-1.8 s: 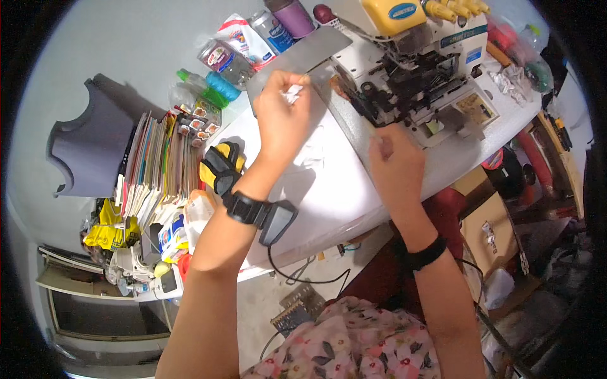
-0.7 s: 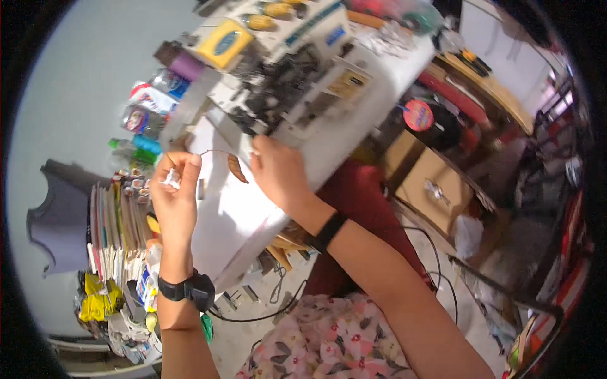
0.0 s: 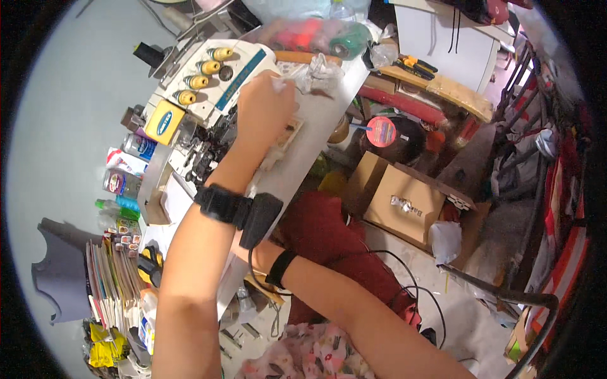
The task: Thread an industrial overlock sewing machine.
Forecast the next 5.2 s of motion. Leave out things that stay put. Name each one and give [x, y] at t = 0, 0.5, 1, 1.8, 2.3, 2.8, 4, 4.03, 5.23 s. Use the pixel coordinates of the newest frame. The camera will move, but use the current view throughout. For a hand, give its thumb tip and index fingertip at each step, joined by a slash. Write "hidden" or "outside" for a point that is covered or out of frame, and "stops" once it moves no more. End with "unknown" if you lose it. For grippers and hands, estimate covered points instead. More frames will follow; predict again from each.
crumpled white tissue: [279, 84] [279, 69] [287, 80] [148, 196] [188, 185] [188, 188] [178, 202] [178, 200] [173, 194]
brown fabric scrap with thread: [322, 93] [319, 76] [319, 80] hidden hidden hidden hidden hidden hidden
thin pale stick tool: hidden hidden hidden [213, 201] [217, 199] [227, 197] [217, 202] stops
left hand: [291, 85]/[277, 86] [287, 70]/[275, 70] [298, 87]/[280, 81] [164, 188]/[166, 196] [192, 191]/[188, 189] [190, 193]/[187, 186] [183, 195]/[181, 194] [183, 194]/[180, 194] [179, 191]/[176, 188]
right hand: [207, 226]/[200, 218] [213, 230]/[205, 221] [215, 229]/[206, 220] [218, 213]/[221, 209] [225, 207]/[226, 200] [236, 205]/[236, 203] [224, 214]/[221, 204] [224, 213]/[221, 203] [221, 204]/[222, 203]

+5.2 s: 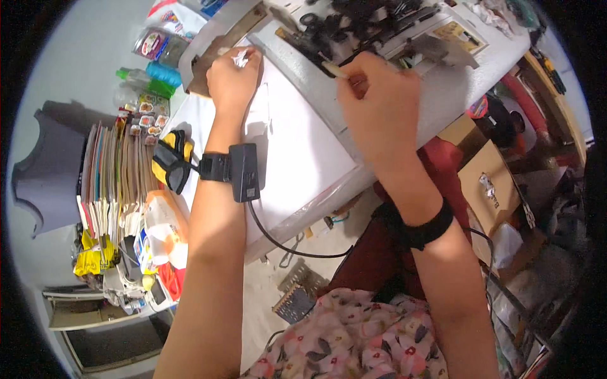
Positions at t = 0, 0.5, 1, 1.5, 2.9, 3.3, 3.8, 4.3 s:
crumpled white tissue: [242, 59] [243, 60] [261, 58] [269, 56] [267, 62] stops
left hand: [255, 56]/[248, 53] [255, 58]/[243, 52] [265, 59]/[254, 49] [272, 60]/[264, 49] [271, 64]/[267, 54] [268, 63]/[264, 53] stops
right hand: [343, 82]/[346, 82] [340, 88]/[345, 85] [347, 98]/[343, 90] [349, 82]/[348, 77] [344, 86]/[348, 85] [336, 85]/[341, 85] stops

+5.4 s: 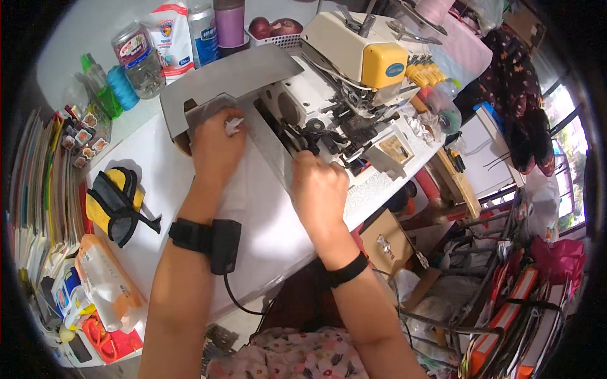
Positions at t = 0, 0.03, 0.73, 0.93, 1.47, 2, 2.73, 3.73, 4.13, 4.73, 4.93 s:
crumpled white tissue: [233, 126] [233, 126] [232, 128] [234, 129] [232, 129] [232, 129] [233, 129] [250, 115] [240, 118] [231, 124] [231, 125]
thin pale stick tool: [292, 152] [294, 153] [305, 167] [300, 163] [299, 161] [302, 164] [296, 155] [273, 133] [280, 130] hidden hidden
right hand: [301, 168]/[302, 168] [302, 168]/[303, 167] [311, 184]/[315, 184] [305, 181]/[306, 179] [305, 175]/[308, 177] [308, 179]/[310, 180] [298, 170]/[301, 166] [285, 124]/[286, 122] [276, 121]/[278, 120] [274, 130]/[268, 121] [276, 128]/[276, 126]

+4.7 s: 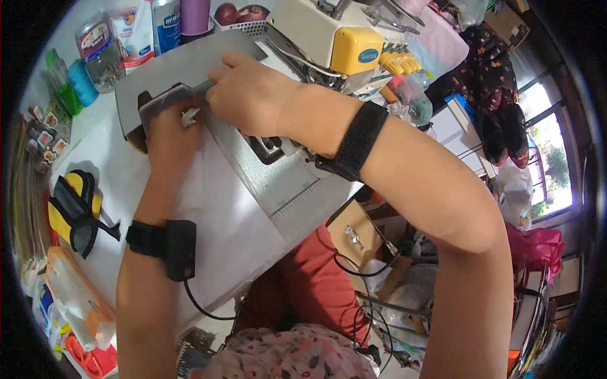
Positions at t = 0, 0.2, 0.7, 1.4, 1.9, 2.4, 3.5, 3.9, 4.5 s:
right hand: [234, 122]/[228, 112] [236, 119]/[236, 117] [233, 120]/[235, 122] [234, 127]/[238, 134] [233, 110]/[235, 114] [232, 117]/[234, 119] [234, 126]/[238, 131] [240, 113]/[241, 116] [242, 112]/[244, 117]

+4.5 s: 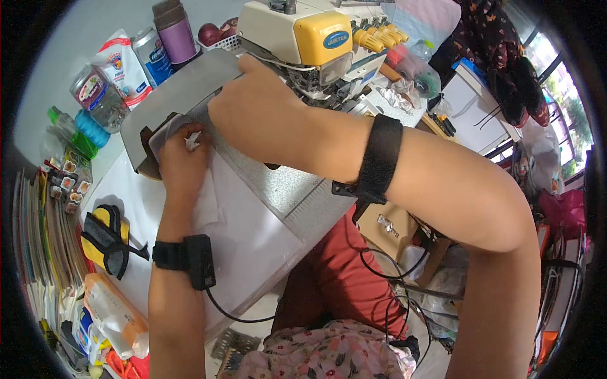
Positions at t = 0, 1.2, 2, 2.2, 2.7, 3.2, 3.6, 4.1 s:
right hand: [234, 126]/[237, 130] [238, 136]/[246, 141] [235, 137]/[242, 142] [237, 130]/[244, 136] [241, 132]/[247, 138] [234, 131]/[242, 135] [239, 136]/[246, 142] [232, 137]/[238, 140]

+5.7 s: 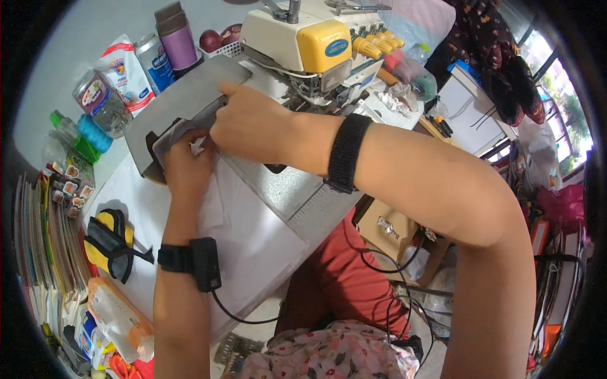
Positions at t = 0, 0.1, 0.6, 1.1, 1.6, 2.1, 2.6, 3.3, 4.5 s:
crumpled white tissue: [197, 146] [197, 146] [197, 146] [202, 146] [201, 146] [211, 145] [212, 143] [206, 145] [205, 146]
right hand: [232, 142]/[239, 146] [230, 140]/[236, 144] [232, 139]/[240, 145] [238, 143]/[245, 148] [252, 155]/[260, 161] [263, 176]/[264, 174] [291, 183]/[279, 173] [292, 182]/[287, 180] [290, 179]/[293, 183]

